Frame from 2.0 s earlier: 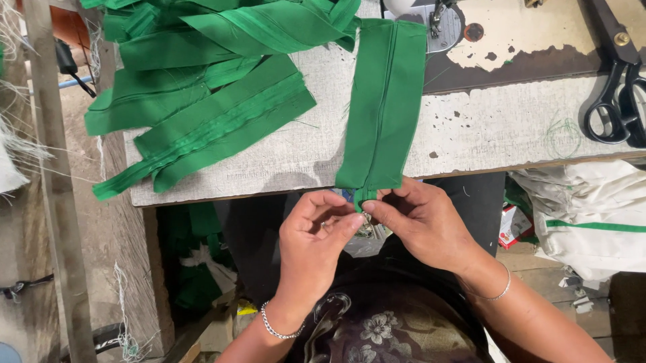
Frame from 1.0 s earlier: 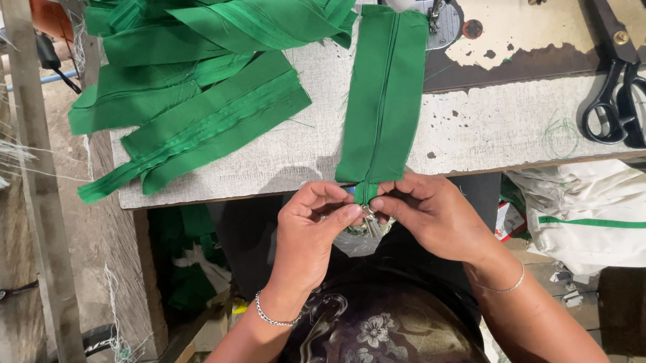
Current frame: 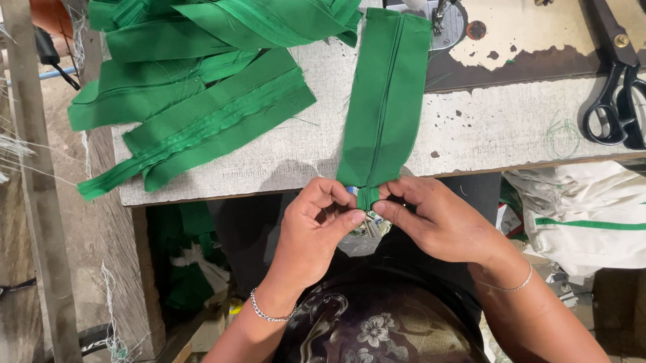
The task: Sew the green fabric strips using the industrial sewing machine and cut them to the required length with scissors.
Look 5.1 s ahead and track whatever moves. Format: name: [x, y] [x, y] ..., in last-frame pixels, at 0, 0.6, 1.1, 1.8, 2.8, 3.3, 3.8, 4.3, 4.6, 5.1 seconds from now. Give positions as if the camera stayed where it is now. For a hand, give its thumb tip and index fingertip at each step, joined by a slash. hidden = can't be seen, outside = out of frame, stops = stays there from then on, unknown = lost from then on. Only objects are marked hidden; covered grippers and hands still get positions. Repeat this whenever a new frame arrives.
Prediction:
green fabric zipper panel: [384, 103] [382, 112] [384, 97] [384, 98] [386, 96] [386, 91] [393, 89] [394, 86] stops
small metal zipper slider: [368, 215] [376, 223] [369, 206] [363, 203] [374, 201] [336, 200] [369, 197] [400, 195] [402, 181] [394, 183]
left hand: [363, 214]/[346, 202] [367, 223]/[355, 213] [364, 205]/[347, 200] [359, 204]/[346, 200] [369, 205]/[369, 201] [368, 200]/[365, 187] [383, 194]/[363, 180] [390, 189]/[363, 193] [389, 186]/[374, 175] [385, 181]/[370, 175]
right hand: [383, 203]/[382, 216] [381, 209]/[388, 221] [378, 198]/[371, 206] [371, 199]/[378, 208] [383, 198]/[380, 199] [387, 199]/[384, 200] [395, 199]/[395, 196] [401, 179]/[403, 190] [408, 175]/[402, 183] [401, 176]/[399, 183]

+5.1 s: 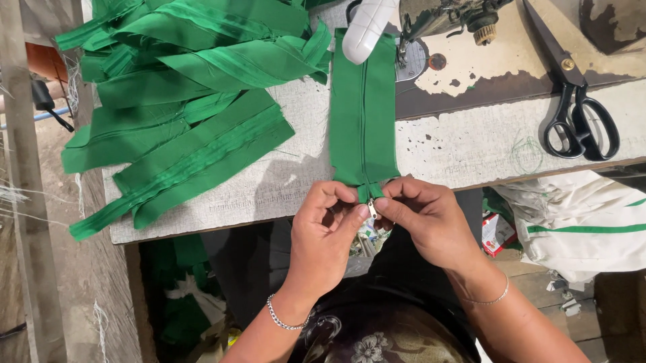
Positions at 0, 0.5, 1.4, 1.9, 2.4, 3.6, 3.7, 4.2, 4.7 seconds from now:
small metal zipper slider: [371, 209] [367, 207] [361, 206] [358, 216] [354, 212] [358, 215] [357, 214] [361, 214] [372, 207]
left hand: [362, 208]/[349, 202] [364, 209]/[364, 200] [355, 210]/[359, 204] [353, 217]/[352, 210] [348, 210]/[348, 204] [352, 213]/[350, 204] [350, 215]/[348, 205] [356, 219]/[355, 208] [367, 205]/[369, 203]
right hand: [378, 201]/[377, 208] [374, 201]/[373, 208] [367, 199]/[367, 208] [367, 200]/[368, 219] [363, 202]/[363, 218] [372, 206]/[367, 223] [372, 208]/[367, 223] [367, 209]/[368, 220] [377, 208]/[377, 212]

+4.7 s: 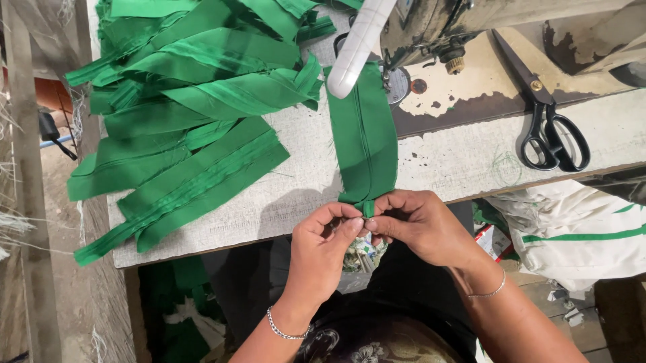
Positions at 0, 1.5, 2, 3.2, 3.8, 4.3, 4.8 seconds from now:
green fabric zipper panel: [363, 135] [358, 62] [362, 61] [399, 114] [364, 65] [381, 103] [380, 115]
small metal zipper slider: [364, 222] [421, 81] [430, 71] [419, 76] [421, 80] [412, 133] [403, 182]
left hand: [360, 220]/[361, 218] [418, 83]/[390, 86] [421, 86]/[391, 89] [406, 88]/[386, 88] [413, 101]/[411, 85] [415, 166]/[407, 160] [403, 193]/[386, 188]
right hand: [369, 223]/[370, 227] [428, 77]/[420, 86] [436, 77]/[431, 88] [422, 79]/[415, 89] [426, 88]/[421, 96] [427, 145]/[426, 159] [416, 185]/[419, 194]

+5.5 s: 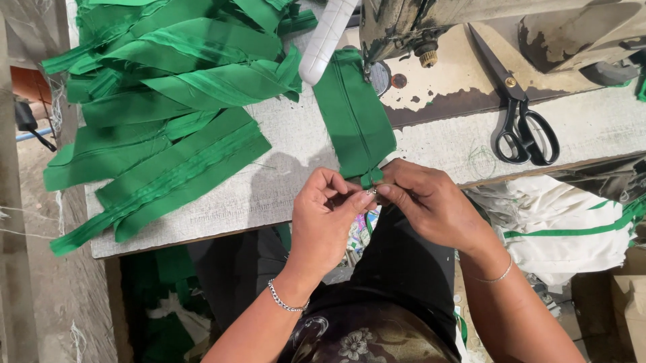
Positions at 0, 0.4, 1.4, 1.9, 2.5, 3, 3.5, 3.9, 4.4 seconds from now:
green fabric zipper panel: [354, 117] [357, 119] [353, 119] [352, 126] stops
small metal zipper slider: [371, 191] [368, 196] [363, 204] [364, 211] [363, 209] [359, 208] [359, 213] [363, 208] [365, 213]
left hand: [370, 193]/[347, 193] [369, 200]/[339, 199] [354, 202]/[324, 209] [356, 212]/[327, 214] [359, 207]/[321, 209] [350, 206]/[316, 216] [355, 212]/[347, 211] [361, 212]/[358, 205] [359, 217]/[355, 208]
right hand: [380, 188]/[375, 199] [377, 200]/[375, 201] [388, 163]/[373, 199] [373, 204]/[369, 212] [374, 201]/[370, 211] [367, 206]/[365, 214] [369, 211]/[367, 219] stops

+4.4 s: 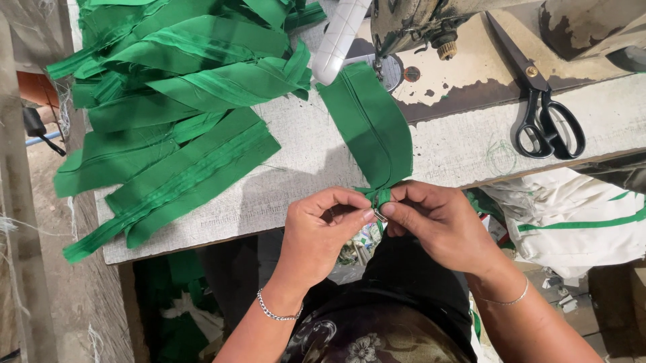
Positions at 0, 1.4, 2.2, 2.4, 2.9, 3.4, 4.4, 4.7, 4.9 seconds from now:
green fabric zipper panel: [368, 125] [369, 130] [372, 131] [373, 131] [376, 129] [366, 78] [345, 68] [411, 105] [404, 106]
small metal zipper slider: [378, 214] [377, 218] [379, 215] [378, 216] [382, 211] [405, 120] [412, 59] stops
left hand: [373, 218]/[368, 209] [372, 219]/[367, 216] [372, 216]/[375, 215] [373, 217]/[374, 216] [377, 214]/[379, 213] [402, 130]/[404, 123] [403, 70]/[406, 62] [407, 70]/[391, 65] [395, 68]/[371, 65]
right hand: [387, 210]/[385, 218] [384, 211]/[397, 231] [386, 215]/[384, 228] [385, 218]/[386, 227] [385, 219]/[386, 222] [406, 128]/[413, 134] [411, 69]/[415, 76] [415, 71]/[421, 79] [411, 72]/[415, 83]

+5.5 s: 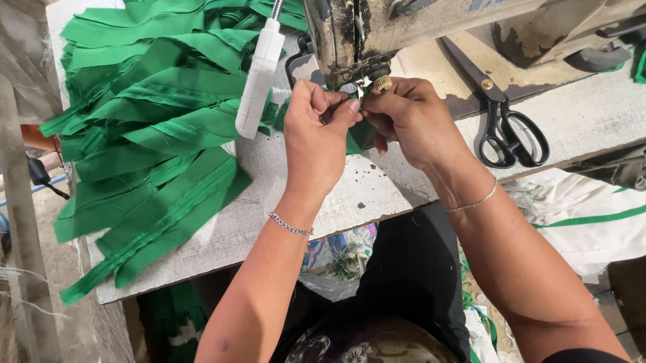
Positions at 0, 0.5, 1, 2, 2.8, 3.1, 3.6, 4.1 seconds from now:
green fabric zipper panel: [357, 133] [354, 136] [351, 135] [361, 134] [369, 122] [351, 149] [337, 186] [322, 193]
small metal zipper slider: [359, 94] [362, 96] [361, 93] [366, 104] [352, 90] [334, 134] [336, 190] [324, 197]
left hand: [351, 101]/[326, 108] [350, 102]/[322, 110] [352, 101]/[323, 114] [381, 200]/[344, 203] [350, 105]/[346, 104] [344, 140]/[338, 135] [311, 184]/[289, 159] [254, 210]/[242, 193]
right hand: [366, 98]/[369, 115] [368, 112]/[371, 123] [366, 101]/[366, 120] [389, 191]/[415, 208] [406, 154]/[408, 172] [409, 178]/[416, 191] [420, 203]/[425, 216] [397, 185]/[428, 190]

